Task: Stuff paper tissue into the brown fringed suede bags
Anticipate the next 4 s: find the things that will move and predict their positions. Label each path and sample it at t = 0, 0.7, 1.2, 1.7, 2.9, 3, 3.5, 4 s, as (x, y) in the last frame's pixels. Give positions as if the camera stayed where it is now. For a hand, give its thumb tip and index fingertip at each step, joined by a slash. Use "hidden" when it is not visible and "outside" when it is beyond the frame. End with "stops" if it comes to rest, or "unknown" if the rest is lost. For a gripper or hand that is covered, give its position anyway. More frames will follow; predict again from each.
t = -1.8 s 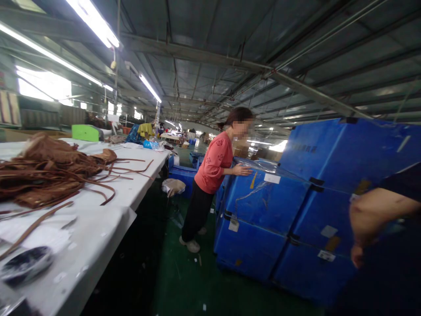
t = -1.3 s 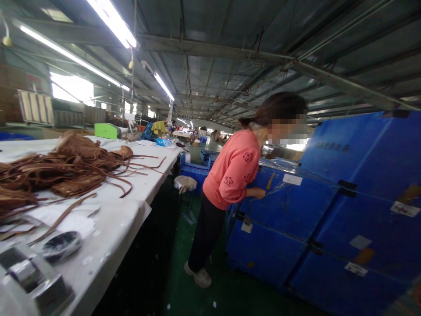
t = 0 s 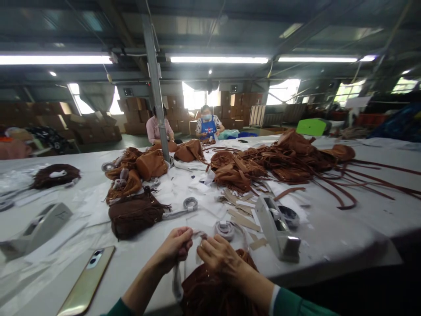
coiled strap wrapped in tissue: (187, 244) (202, 244) (203, 247) (205, 248) (199, 255) (198, 257) (198, 263) (198, 254)
left hand: (196, 227)/(194, 235) (203, 241)/(202, 231) (202, 243)/(204, 242) (205, 246)/(207, 249) (201, 244)/(204, 250) (201, 244)/(205, 254) (203, 245)/(206, 257) (200, 244)/(203, 249)
right hand: (204, 252)/(201, 254) (203, 237)/(203, 241) (207, 241)/(206, 241) (207, 239)/(207, 246) (217, 233)/(210, 243) (221, 231)/(213, 231) (206, 234)/(201, 244) (231, 215)/(228, 216)

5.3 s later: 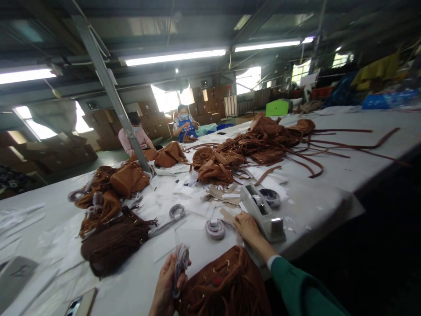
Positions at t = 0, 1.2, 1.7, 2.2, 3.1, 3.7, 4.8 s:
coiled strap wrapped in tissue: (180, 265) (182, 265) (182, 266) (182, 264) (183, 266) (189, 270) (195, 269)
small cardboard strip: (228, 217) (232, 211) (236, 214) (233, 215) (195, 264) (198, 263) (188, 259)
left hand: (178, 254)/(184, 254) (179, 256)/(186, 255) (179, 256)/(186, 255) (178, 255)/(185, 257) (180, 258)/(178, 263) (188, 264)/(188, 267) (194, 266)/(195, 257)
right hand: (235, 222)/(236, 223) (241, 216)/(239, 218) (242, 217)/(240, 219) (237, 218)/(234, 219) (202, 259)/(200, 269) (196, 261)/(197, 269) (199, 265)/(194, 271)

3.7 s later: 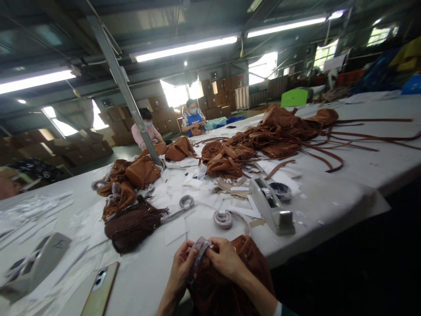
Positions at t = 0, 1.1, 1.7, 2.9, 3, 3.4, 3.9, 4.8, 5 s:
coiled strap wrapped in tissue: (199, 252) (204, 251) (203, 249) (198, 263) (200, 266) (200, 261) (194, 264) (202, 259) (199, 260)
small cardboard strip: (207, 247) (197, 242) (195, 240) (198, 247) (199, 251) (197, 248) (192, 243) (199, 241) (198, 242)
left hand: (198, 247)/(198, 250) (203, 249)/(203, 241) (202, 246)/(203, 247) (203, 262)/(204, 265) (204, 265)/(204, 266) (202, 263)/(204, 268) (196, 244)/(197, 258) (200, 258)/(203, 264) (201, 263)/(200, 268)
right hand: (204, 245)/(206, 253) (207, 247)/(203, 254) (204, 243)/(204, 252) (207, 250)/(202, 256) (204, 253)/(202, 256) (205, 253)/(204, 247) (203, 256)/(193, 249) (202, 261)/(205, 257) (204, 256)/(203, 253)

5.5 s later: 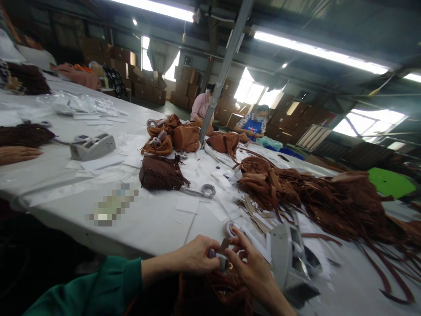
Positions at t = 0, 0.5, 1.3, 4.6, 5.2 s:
tan-brown fringed suede bag: (212, 294) (212, 294) (212, 294) outside (248, 303)
coiled strap wrapped in tissue: (219, 259) (214, 258) (207, 255) (218, 262) (220, 258)
left hand: (218, 262)/(225, 264) (215, 260)/(208, 265) (216, 244)/(213, 252) (223, 253)/(217, 262) (224, 256)/(220, 265)
right hand: (228, 249)/(226, 236) (226, 258)/(213, 255) (227, 261)/(214, 249) (258, 302)/(251, 306) (224, 260)/(220, 273)

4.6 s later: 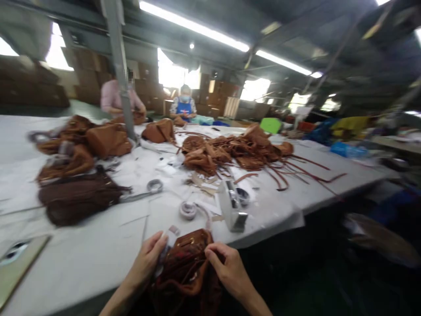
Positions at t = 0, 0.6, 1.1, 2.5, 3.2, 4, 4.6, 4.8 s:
tan-brown fringed suede bag: (186, 272) (160, 271) (160, 271) (160, 271) (160, 271) (174, 269) (178, 274) (169, 266)
coiled strap wrapped in tissue: (167, 243) (166, 240) (163, 241) (158, 240) (167, 242) (147, 250) (142, 258) (138, 249)
left hand: (168, 234)/(168, 244) (167, 236)/(169, 245) (162, 235)/(166, 245) (154, 243)/(159, 235) (166, 245)/(171, 234) (144, 229)/(157, 235) (148, 240)/(150, 244) (147, 237)/(148, 240)
right hand: (206, 248)/(203, 255) (170, 239)/(171, 251) (165, 241)/(168, 251) (160, 246)/(165, 233) (167, 248)/(175, 223) (204, 235)/(202, 230) (203, 245)/(214, 232) (199, 240)/(204, 222)

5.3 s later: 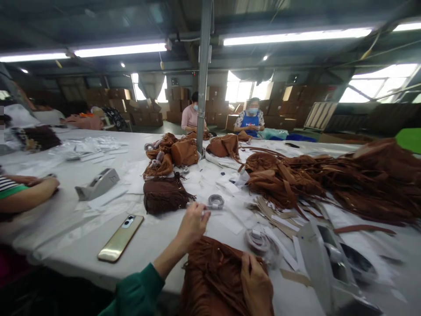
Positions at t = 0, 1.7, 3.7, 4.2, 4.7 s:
tan-brown fringed suede bag: (220, 279) (244, 233) stops
coiled strap wrapped in tissue: (204, 212) (222, 198) stops
dark brown fringed suede bag: (165, 194) (183, 226) (180, 243) stops
white tissue paper sheet: hidden hidden (168, 207) (177, 220) (181, 223)
left hand: (211, 209)/(210, 212) (176, 197)/(174, 201) (164, 198)/(169, 195) (186, 212)/(184, 216) (185, 207)/(185, 218)
right hand: (245, 252)/(242, 250) (214, 195)/(211, 204) (187, 205)/(189, 213) (185, 214)/(187, 215) (185, 220)/(187, 216)

